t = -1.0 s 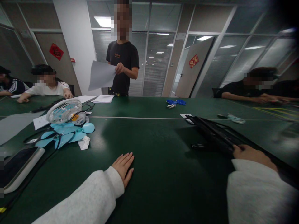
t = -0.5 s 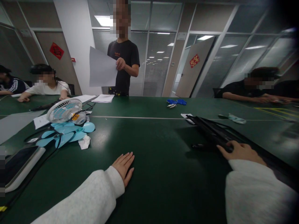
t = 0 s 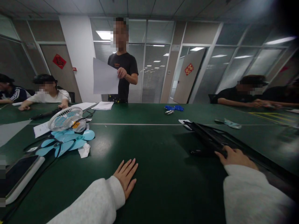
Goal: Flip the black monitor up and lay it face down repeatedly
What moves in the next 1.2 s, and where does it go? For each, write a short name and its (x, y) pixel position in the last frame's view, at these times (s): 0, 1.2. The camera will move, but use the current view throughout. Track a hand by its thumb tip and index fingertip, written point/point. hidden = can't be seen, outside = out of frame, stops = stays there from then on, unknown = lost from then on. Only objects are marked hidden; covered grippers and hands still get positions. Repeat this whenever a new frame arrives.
left hand: (135, 179)/(138, 164) (134, 202)/(134, 177)
right hand: (216, 150)/(223, 150) (139, 196)/(142, 173)

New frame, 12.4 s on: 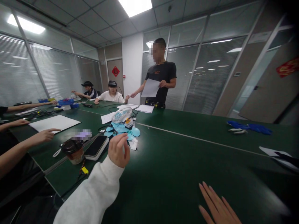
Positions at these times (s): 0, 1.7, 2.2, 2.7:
drink cup with dark lid: (73, 151) hidden hidden (54, 163)

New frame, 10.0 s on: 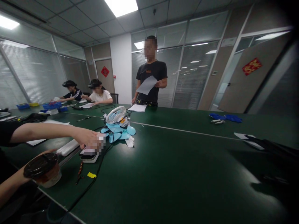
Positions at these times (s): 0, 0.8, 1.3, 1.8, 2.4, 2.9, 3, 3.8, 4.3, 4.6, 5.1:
smartphone with lit screen: (92, 148) (94, 147) (99, 140) (100, 136) (98, 133) stops
left hand: (94, 122)/(93, 123) (98, 150)/(87, 141) (103, 143)/(91, 139) (105, 139)/(93, 133) stops

